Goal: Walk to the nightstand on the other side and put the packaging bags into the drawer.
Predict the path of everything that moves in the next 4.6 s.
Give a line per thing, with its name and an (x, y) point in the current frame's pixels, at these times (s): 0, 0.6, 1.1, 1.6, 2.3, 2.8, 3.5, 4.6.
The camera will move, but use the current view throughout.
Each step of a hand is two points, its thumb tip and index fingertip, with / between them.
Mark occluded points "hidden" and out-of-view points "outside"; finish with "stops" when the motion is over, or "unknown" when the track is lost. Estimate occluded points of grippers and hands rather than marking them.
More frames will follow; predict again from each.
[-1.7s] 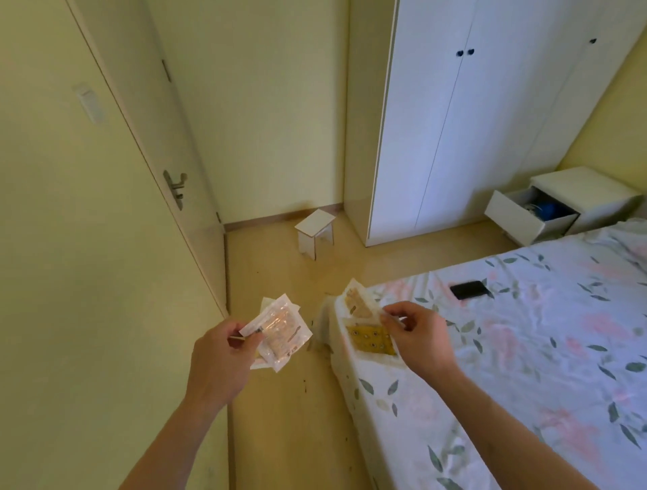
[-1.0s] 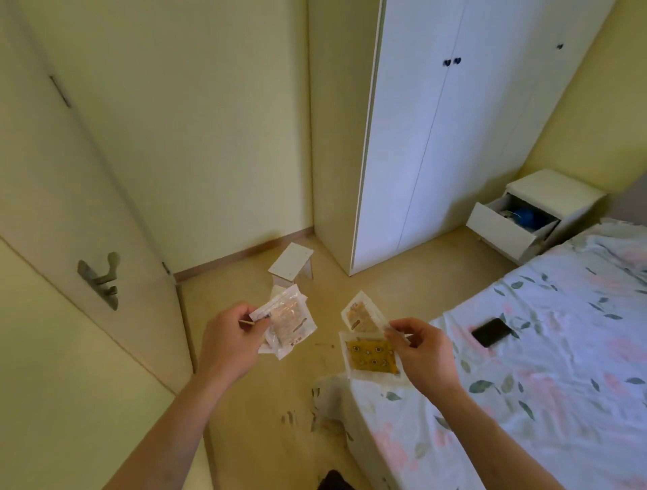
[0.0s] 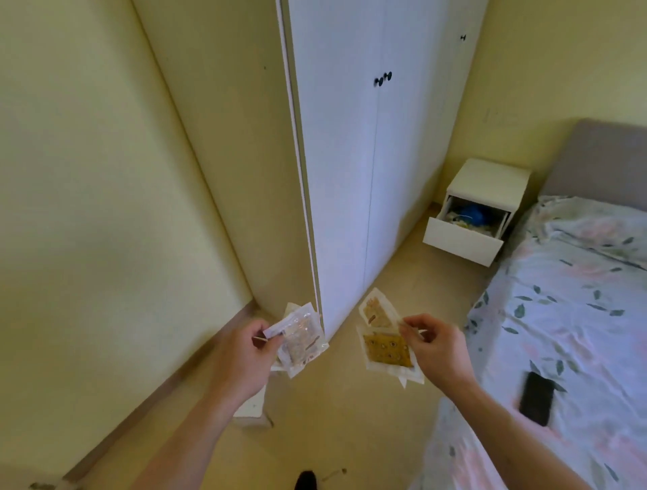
bunch of white packaging bags: (299, 338) (401, 222) (443, 172) (465, 153) (490, 156) (491, 169) (489, 172) (482, 176)
bunch of yellow and white packaging bags: (386, 340) (461, 243) (499, 184) (511, 159) (536, 154) (532, 160) (525, 166) (494, 177)
left hand: (280, 340)/(272, 352) (391, 218)/(385, 219) (434, 171)/(430, 171) (461, 152)/(457, 152) (486, 158)/(483, 157) (488, 170)/(486, 173) (485, 172)/(484, 175) (462, 167)/(464, 168)
right hand: (401, 328)/(398, 327) (478, 238)/(475, 235) (511, 180)/(510, 178) (522, 157)/(520, 154) (543, 154)/(543, 151) (539, 161)/(537, 157) (533, 167)/(531, 162) (499, 177)/(498, 176)

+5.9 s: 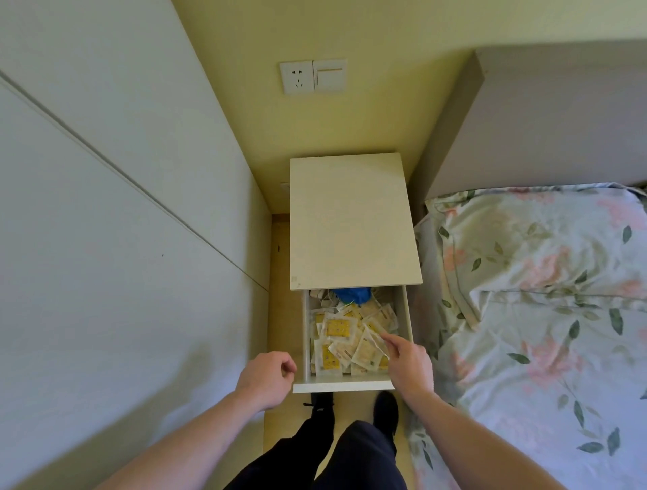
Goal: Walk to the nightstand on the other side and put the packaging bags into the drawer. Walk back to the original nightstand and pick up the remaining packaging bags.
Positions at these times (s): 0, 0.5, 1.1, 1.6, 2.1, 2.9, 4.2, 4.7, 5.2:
left hand: (291, 368)/(300, 369) (299, 359)/(307, 362) (335, 360)/(342, 350) (470, 477)/(481, 445) outside unknown
right hand: (388, 340)/(381, 332) (401, 343)/(401, 333) (422, 395)/(427, 369) outside outside unknown

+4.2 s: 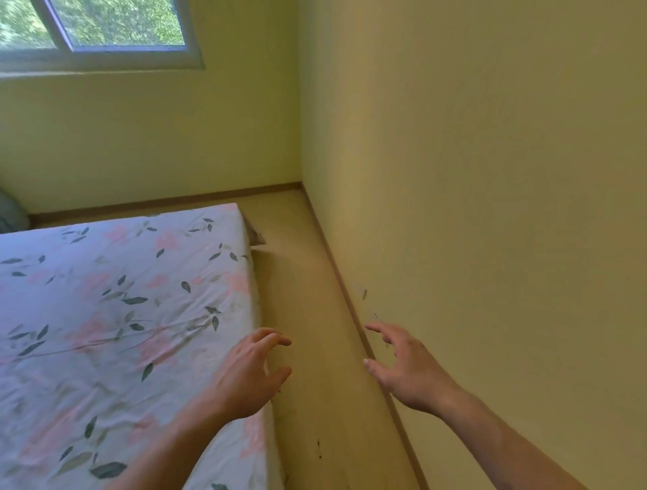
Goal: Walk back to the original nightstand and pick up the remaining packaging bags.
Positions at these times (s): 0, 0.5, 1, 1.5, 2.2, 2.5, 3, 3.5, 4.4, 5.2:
left hand: (292, 364)/(291, 340) (227, 269)/(218, 256) (236, 159)/(230, 151) (216, 118)/(208, 112) (190, 76)/(182, 72) (167, 68)/(156, 65) (112, 87)/(96, 85) (18, 71)/outside outside outside
right hand: (364, 362)/(364, 324) (281, 237)/(273, 214) (270, 149)/(265, 134) (242, 98)/(234, 88) (210, 66)/(202, 59) (181, 57)/(170, 50) (113, 62)/(97, 57) (27, 60)/(12, 56) outside outside

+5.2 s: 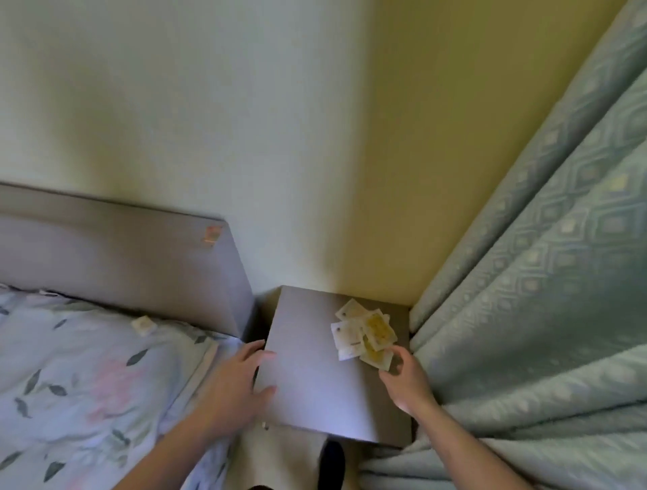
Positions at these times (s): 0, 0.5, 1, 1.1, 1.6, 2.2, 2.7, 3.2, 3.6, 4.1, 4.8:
bunch of white printed packaging bags: (348, 337) (348, 337) (349, 338) (351, 338) (348, 345) (353, 313) (347, 318) (312, 330) (313, 334) (343, 327) (349, 347)
bunch of yellow patterned packaging bags: (377, 333) (377, 333) (385, 337) (398, 342) (382, 363) (380, 358) (372, 353) (367, 350) (368, 335) (380, 330) (379, 336)
left hand: (273, 392)/(274, 360) (328, 346)/(328, 321) (342, 341)/(341, 321) (348, 339)/(343, 319) (349, 345)/(341, 331) (354, 313)/(349, 309) (349, 316)/(339, 307) (310, 328)/(300, 328) (310, 332)/(301, 332) (342, 323)/(343, 317) (347, 338)/(344, 335)
right hand: (379, 373)/(383, 352) (381, 335)/(401, 328) (381, 338)/(382, 341) (394, 345)/(393, 346) (383, 365)/(389, 368) (388, 356)/(387, 355) (381, 343)/(380, 344) (373, 339)/(374, 341) (377, 324)/(378, 328) (387, 322)/(387, 323) (387, 333)/(388, 333)

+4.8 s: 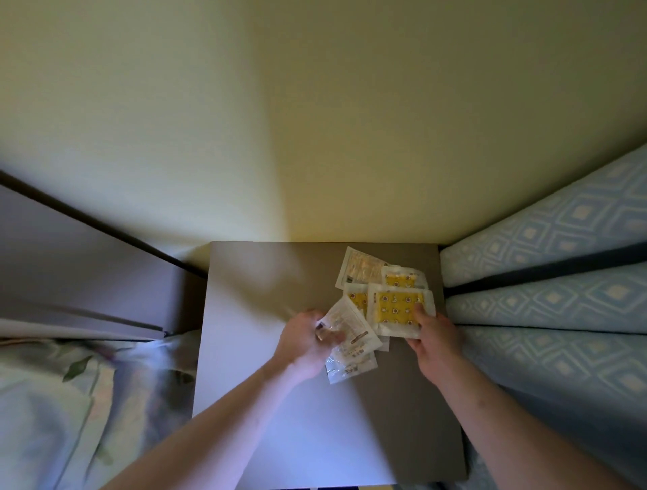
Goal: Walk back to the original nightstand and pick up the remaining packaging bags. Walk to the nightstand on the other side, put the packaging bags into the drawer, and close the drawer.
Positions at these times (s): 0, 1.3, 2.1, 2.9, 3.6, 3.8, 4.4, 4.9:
bunch of white printed packaging bags: (348, 338) (255, 387) hidden hidden hidden hidden hidden hidden
bunch of yellow patterned packaging bags: (396, 305) (365, 346) hidden hidden hidden hidden hidden hidden
left hand: (345, 330)/(337, 323) (249, 397)/(236, 389) unknown
right hand: (412, 304)/(412, 302) (378, 333)/(382, 342) unknown

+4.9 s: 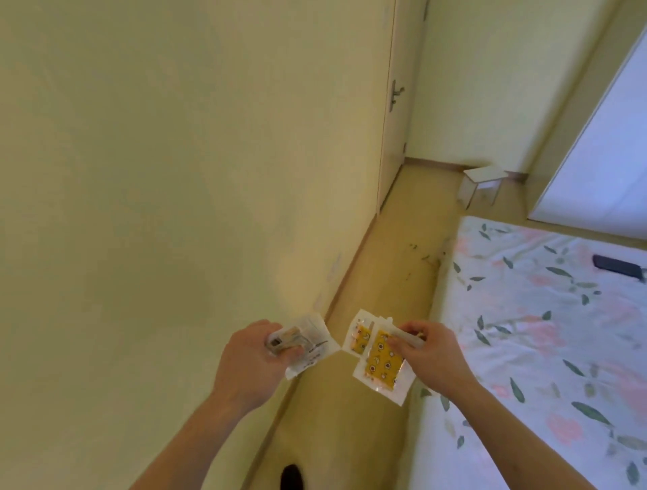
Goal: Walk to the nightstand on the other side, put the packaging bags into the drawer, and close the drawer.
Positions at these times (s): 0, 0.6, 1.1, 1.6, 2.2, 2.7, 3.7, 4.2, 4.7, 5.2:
bunch of white printed packaging bags: (305, 345) (387, 211) (423, 141) (442, 104) (482, 79) (508, 66) outside outside outside outside
bunch of yellow patterned packaging bags: (380, 357) (438, 247) (465, 161) (474, 122) (509, 97) (529, 84) outside outside outside outside
left hand: (297, 353)/(281, 361) (381, 213)/(378, 208) (418, 144)/(418, 139) (440, 105)/(437, 103) (479, 79)/(478, 77) (506, 68)/(503, 64) outside outside outside outside
right hand: (388, 341)/(390, 342) (452, 241)/(452, 241) (475, 155)/(476, 155) (484, 118)/(484, 118) (519, 93)/(517, 92) (540, 80)/(538, 80) outside outside outside outside

